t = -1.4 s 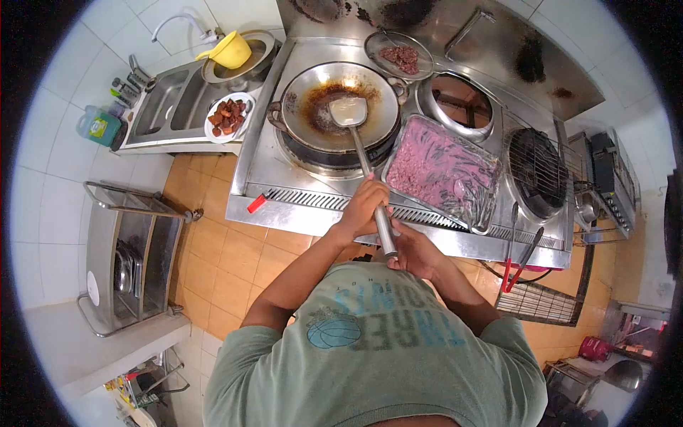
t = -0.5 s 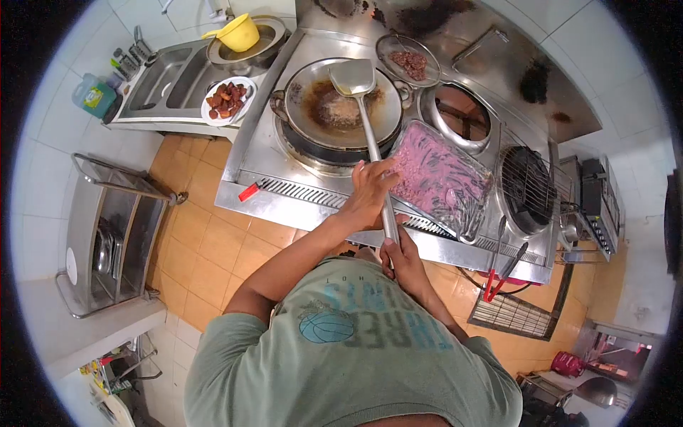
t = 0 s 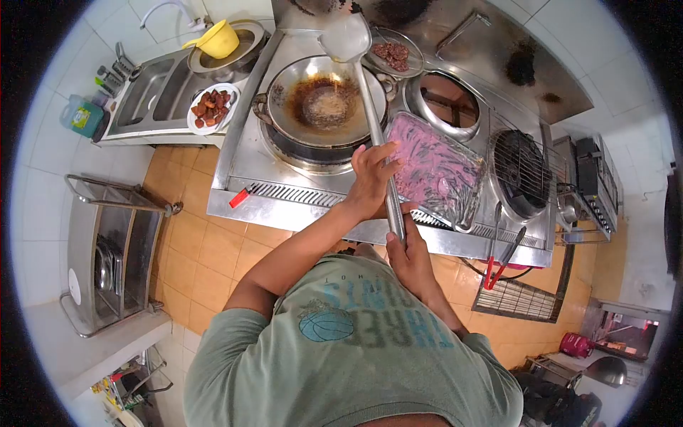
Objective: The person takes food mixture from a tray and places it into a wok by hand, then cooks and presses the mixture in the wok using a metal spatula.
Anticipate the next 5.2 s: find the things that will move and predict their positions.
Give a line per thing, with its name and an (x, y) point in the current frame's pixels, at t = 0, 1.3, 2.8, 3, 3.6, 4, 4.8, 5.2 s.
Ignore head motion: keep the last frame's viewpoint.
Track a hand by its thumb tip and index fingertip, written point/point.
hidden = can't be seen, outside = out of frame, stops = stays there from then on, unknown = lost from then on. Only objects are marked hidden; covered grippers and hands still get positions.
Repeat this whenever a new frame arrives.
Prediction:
long metal spatula: (375, 126) (357, 154) (359, 148) (359, 148) (364, 155) (361, 155) (361, 158) (370, 152)
left hand: (415, 207)/(402, 163) (392, 208)/(391, 179) (387, 195)/(391, 162) (386, 192)/(389, 162) (357, 191)/(346, 171) (365, 184)/(377, 189) (369, 187)/(375, 190) (373, 183)/(382, 185)
right hand: (391, 234)/(402, 206) (380, 232)/(375, 215) (370, 224)/(382, 224) (370, 220)/(381, 222) (369, 220)/(379, 222) (367, 221)/(379, 222) (365, 228)/(372, 228) (373, 227)/(376, 228)

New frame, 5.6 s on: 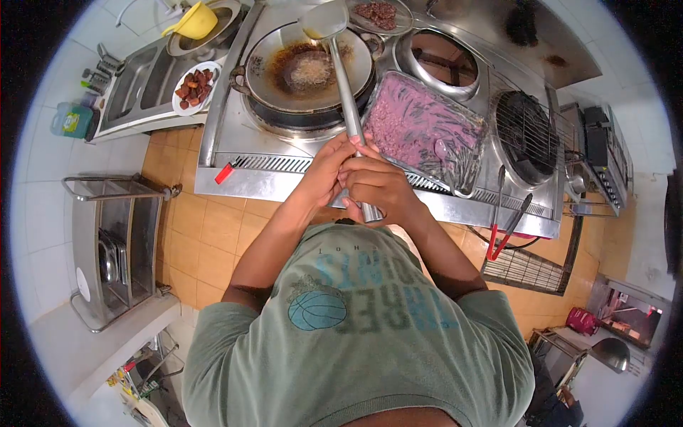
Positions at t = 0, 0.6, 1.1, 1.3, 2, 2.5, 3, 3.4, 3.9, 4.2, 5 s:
long metal spatula: (348, 102) (350, 91) (347, 87) (350, 103) (381, 62) (370, 52) (355, 104) (354, 113) (358, 112) (352, 114) (328, 139)
fried patty: (311, 72) (311, 72) (311, 72) (311, 72) (311, 72) (311, 72) (301, 65) (305, 68) (311, 66) (303, 67) (287, 85)
left hand: (354, 139)/(368, 139) (359, 133)/(379, 129) (356, 143)/(381, 135) (355, 138)/(375, 139) (407, 55)/(429, 60) (398, 60)/(413, 66) (382, 131)/(388, 137) (376, 141)/(380, 145) (346, 148)/(352, 147) (303, 162)/(307, 159) (260, 171)/(266, 171)
right hand: (352, 196)/(356, 195) (357, 215)/(359, 205) (363, 230)/(357, 217) (361, 216)/(361, 206) (446, 79)/(451, 73) (427, 81)/(439, 83) (392, 174)/(397, 173) (411, 155)/(401, 148) (390, 165)/(381, 154) (387, 171)/(377, 157) (362, 218)/(363, 194)

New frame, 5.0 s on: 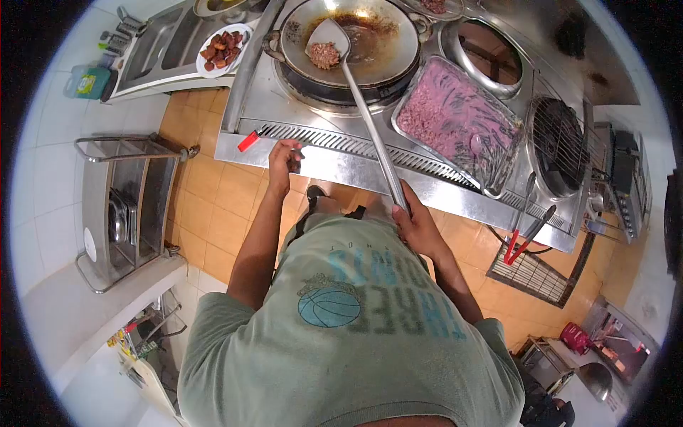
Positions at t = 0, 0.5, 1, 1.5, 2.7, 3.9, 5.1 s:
right hand: (394, 208)/(398, 183) (399, 216)/(404, 185) (398, 216)/(405, 185) (401, 217)/(408, 186) (406, 218)/(413, 185) stops

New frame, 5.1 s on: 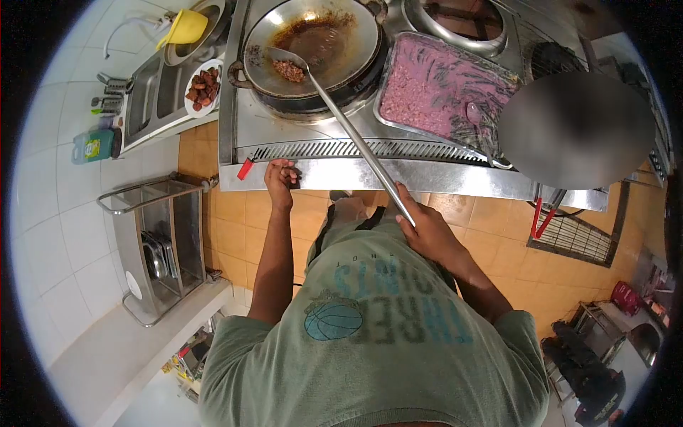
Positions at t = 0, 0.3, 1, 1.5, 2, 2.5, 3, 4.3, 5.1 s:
long metal spatula: (344, 123) (343, 121) (345, 123) (344, 127) (341, 125) (339, 122) (340, 118) (339, 117) outside
fried patty: (289, 70) (289, 70) (309, 63) (308, 62) (307, 60) (307, 59) (283, 67) (270, 64) outside
left hand: (277, 162)/(284, 163) (278, 163)/(284, 163) (275, 162)/(283, 161) (268, 164)/(280, 162) (268, 162)/(279, 160) (267, 164)/(279, 162) (270, 163)/(281, 162) (266, 164)/(275, 162) (262, 167)/(269, 163)
right hand: (400, 219)/(401, 183) (401, 220)/(401, 182) (401, 229)/(402, 191) (401, 234)/(401, 193) (402, 230)/(399, 189) (398, 224)/(399, 184) (396, 213)/(394, 176) (407, 183)/(393, 165) (475, 39)/(465, 27)

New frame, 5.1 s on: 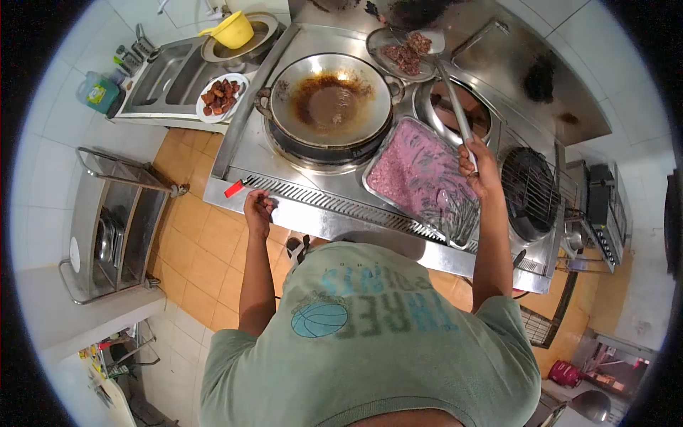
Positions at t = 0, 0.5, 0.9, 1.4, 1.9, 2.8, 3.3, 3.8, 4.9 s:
long metal spatula: (456, 104) (446, 99) (444, 103) (422, 99) (440, 121) (418, 131) (397, 146) (396, 154) (360, 157)
fried patty: (419, 44) (408, 57) stops
right hand: (468, 142)/(463, 131) (442, 144)/(442, 127) (441, 151)/(441, 133) (424, 152)/(428, 130) (497, 186)/(489, 170) (475, 173)/(463, 158) (459, 199)/(447, 180) (446, 212)/(439, 188) (410, 189)/(399, 185)

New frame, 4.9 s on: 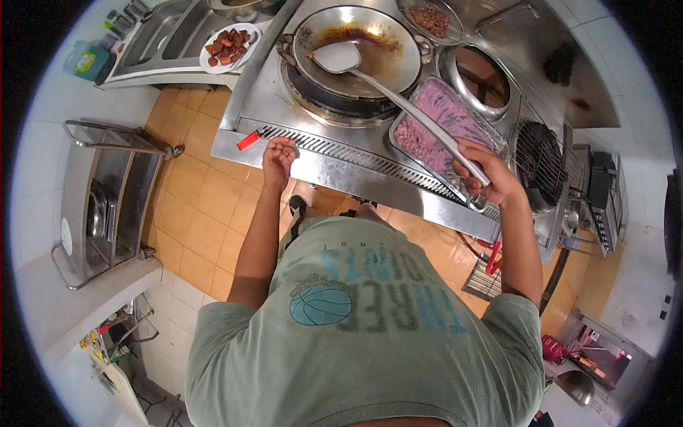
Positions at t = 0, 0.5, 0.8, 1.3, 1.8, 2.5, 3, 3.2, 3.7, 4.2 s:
long metal spatula: (411, 109) (399, 96) (406, 82) (412, 82) (437, 59) (493, 82) (428, 90) (382, 77) (234, 116) (239, 93)
left hand: (280, 151)/(285, 140) (279, 149)/(285, 138) (278, 147)/(285, 137) (278, 149)/(284, 139) (279, 149)/(284, 139) (280, 147)/(285, 136) (391, 139)/(397, 139) (398, 153)/(390, 149) (264, 183)/(260, 190) (247, 139)/(236, 146)
right hand: (464, 147)/(448, 142) (451, 133)/(440, 135) (446, 115)/(434, 114) (448, 115)/(441, 115) (469, 120)/(453, 105) (491, 146)/(502, 123) (416, 169)/(424, 152) (398, 176)/(397, 165) (469, 192)/(473, 191) (471, 190)/(473, 191)

